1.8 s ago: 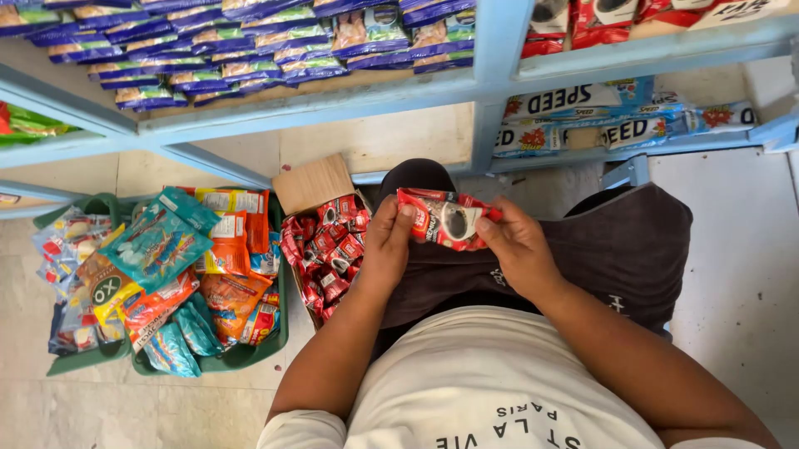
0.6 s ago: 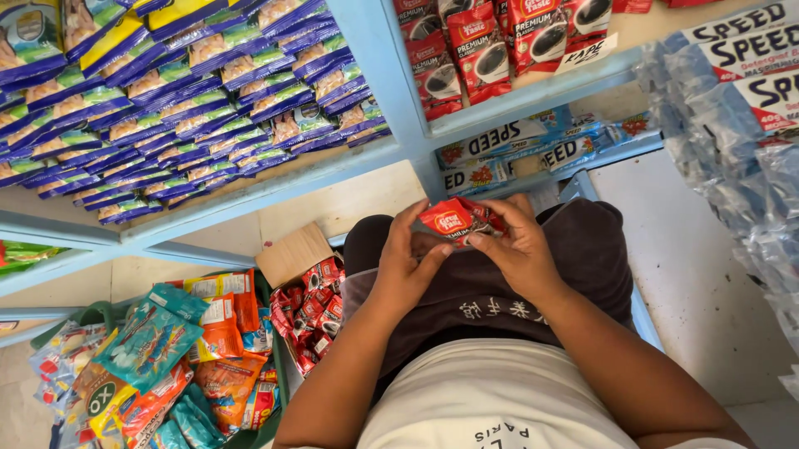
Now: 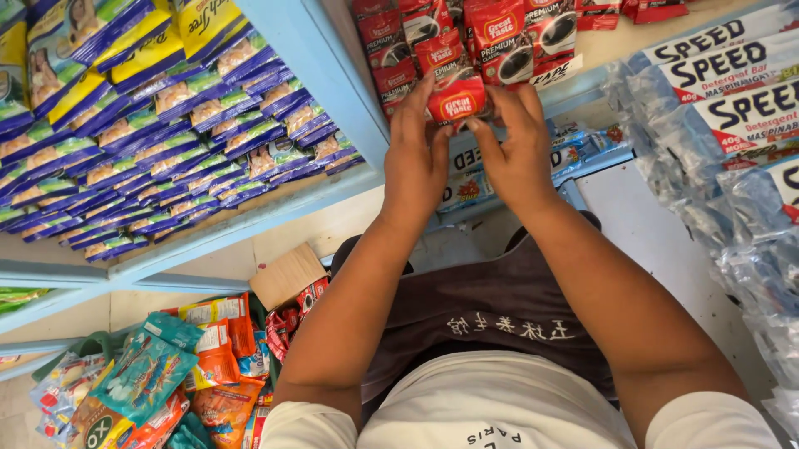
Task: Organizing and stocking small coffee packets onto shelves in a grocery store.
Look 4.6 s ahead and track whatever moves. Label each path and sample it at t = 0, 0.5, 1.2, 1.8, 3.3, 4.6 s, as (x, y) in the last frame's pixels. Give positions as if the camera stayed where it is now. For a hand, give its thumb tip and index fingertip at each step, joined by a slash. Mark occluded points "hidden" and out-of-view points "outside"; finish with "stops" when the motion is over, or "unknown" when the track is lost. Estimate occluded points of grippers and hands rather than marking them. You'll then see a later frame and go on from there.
red Great Taste coffee packet: (457, 102) (455, 70) (440, 55) (453, 62) (451, 79) (451, 79)
red Great Taste coffee packet: (502, 44) (502, 44) (522, 52) (549, 50) (513, 50) (510, 58)
left hand: (447, 129)/(431, 77) (453, 137)/(450, 83) (440, 207)/(446, 184) (430, 228)/(437, 214) (443, 267)/(453, 250) (451, 273)/(460, 255)
right hand: (473, 123)/(481, 89) (476, 104)/(490, 68) (450, 97)/(449, 60) (449, 102)/(442, 66) (515, 73)/(508, 2) outside

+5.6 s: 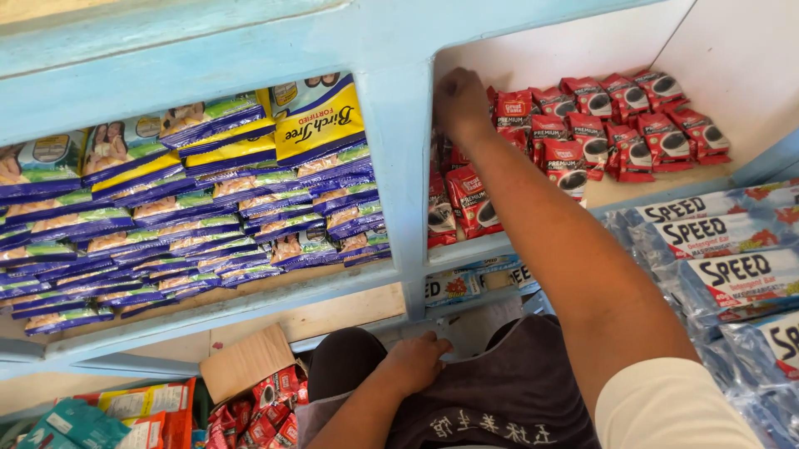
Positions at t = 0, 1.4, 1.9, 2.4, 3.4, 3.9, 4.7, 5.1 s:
red Great Taste coffee packet: hidden hidden hidden (285, 438) (390, 378) (379, 377) (398, 395) (392, 375)
left hand: (440, 368)/(449, 351) (281, 389)/(283, 378) outside/(288, 437) (271, 437)/(272, 417) (356, 390)/(364, 371) (345, 375)/(351, 372) (358, 371)/(357, 372) (355, 351)/(355, 352)
right hand: (436, 89)/(437, 93) (521, 268)/(515, 268) unknown

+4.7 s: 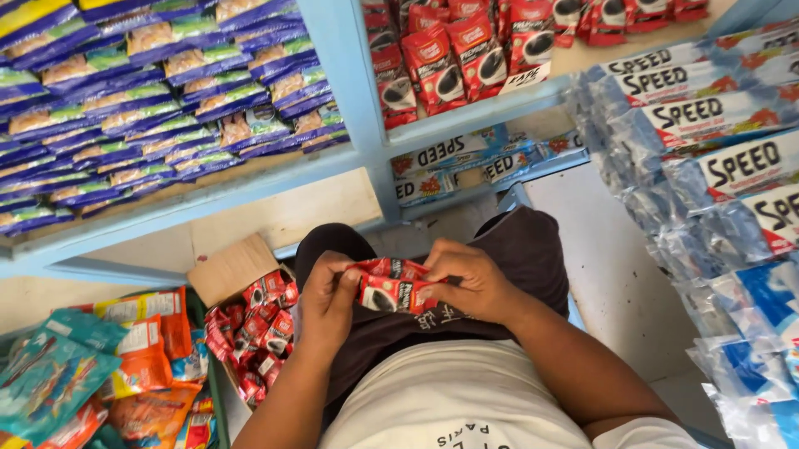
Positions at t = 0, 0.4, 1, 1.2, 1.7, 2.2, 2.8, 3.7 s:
red Great Taste coffee packet: (395, 287) (388, 271) (415, 242) (420, 241) (430, 228) (446, 146) (397, 74) (383, 48)
left hand: (356, 270)/(354, 272) (351, 253)/(351, 254) (369, 244)/(369, 242) (372, 244)/(373, 244) (407, 234)/(405, 229) (397, 220)/(400, 196) (428, 197)/(421, 145) (402, 240)/(409, 219)
right hand: (422, 295)/(431, 289) (427, 281)/(429, 253) (424, 276)/(418, 268) (432, 276)/(427, 269) (441, 250)/(442, 222) (462, 163)/(467, 164) (416, 92)/(420, 89) (393, 109)/(383, 88)

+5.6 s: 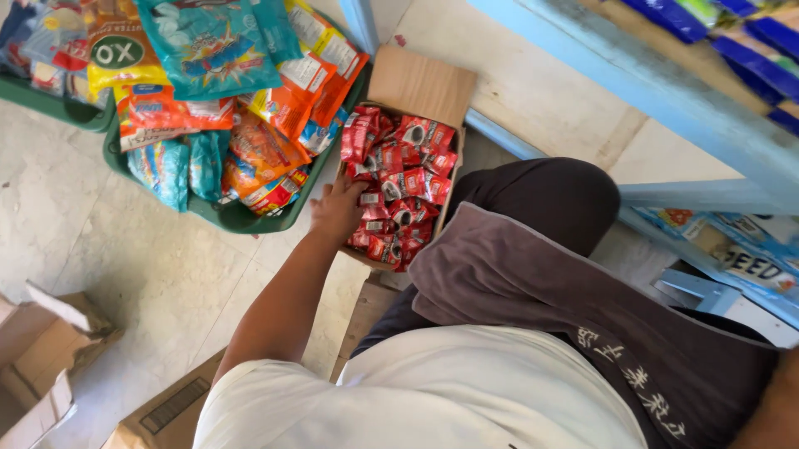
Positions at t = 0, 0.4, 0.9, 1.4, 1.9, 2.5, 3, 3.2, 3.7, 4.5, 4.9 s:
red Great Taste coffee packet: hidden hidden (391, 192) (621, 316) (730, 340) (730, 357) (737, 338) (736, 340) (658, 295) (637, 285) (661, 296)
left hand: (358, 216)/(364, 190) (354, 211)/(360, 206) (377, 189)/(377, 178) (594, 273)/(605, 260) (675, 310)/(701, 290) (715, 344)/(720, 330) (724, 304)/(715, 302) (706, 297)/(695, 293) (642, 255)/(633, 258) (634, 247)/(630, 247) (663, 278)/(664, 264)

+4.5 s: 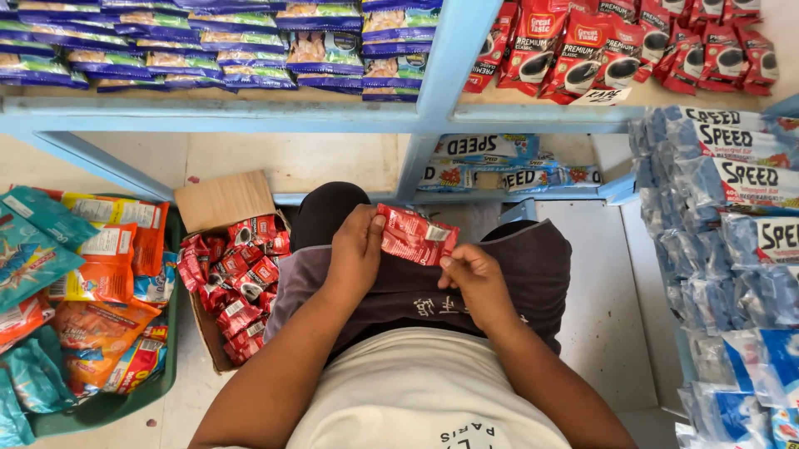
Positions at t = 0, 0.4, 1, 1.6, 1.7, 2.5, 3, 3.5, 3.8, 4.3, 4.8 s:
red Great Taste coffee packet: (416, 236) (423, 233) (458, 229) (475, 217) (488, 210) (659, 59) (645, 69) (643, 72) (638, 67) (624, 57) hidden
left hand: (381, 215)/(383, 216) (415, 221)/(410, 212) (438, 245)/(439, 213) (458, 229)/(455, 202) (470, 221)/(466, 184) (640, 57)/(651, 30) (633, 60)/(644, 33) (627, 60)/(649, 27) (642, 86)/(673, 67) (619, 105)/(630, 101) (615, 85)/(623, 73)
right hand: (446, 262)/(452, 263) (424, 255)/(426, 217) (460, 242)/(459, 215) (482, 236)/(484, 210) (493, 229)/(495, 203) (608, 123)/(649, 86) (600, 114)/(647, 75) (591, 122)/(636, 85) (540, 191)/(548, 172) (513, 196)/(514, 181) (505, 194)/(506, 182)

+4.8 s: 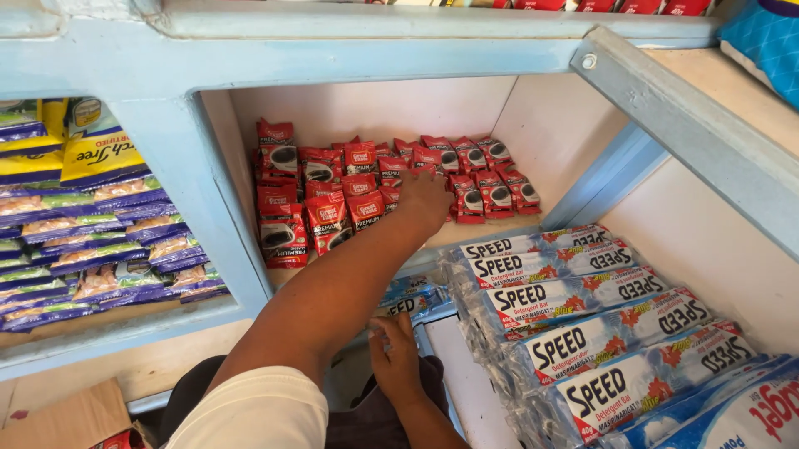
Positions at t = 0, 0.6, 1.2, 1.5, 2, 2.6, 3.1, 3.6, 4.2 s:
dark purple towel with Chinese lettering: (368, 422) (368, 422) (368, 422) (368, 422) (343, 405) (324, 398) (345, 372) (376, 375) (341, 395)
left hand: (438, 215)/(443, 203) (394, 273)/(409, 258) outside outside outside outside outside outside outside
right hand: (371, 333)/(370, 322) (368, 316)/(368, 311) (315, 339)/(314, 340) outside (166, 440)/(163, 429) (125, 439)/(121, 415) outside (404, 298)/(410, 298) (420, 426)/(417, 410)

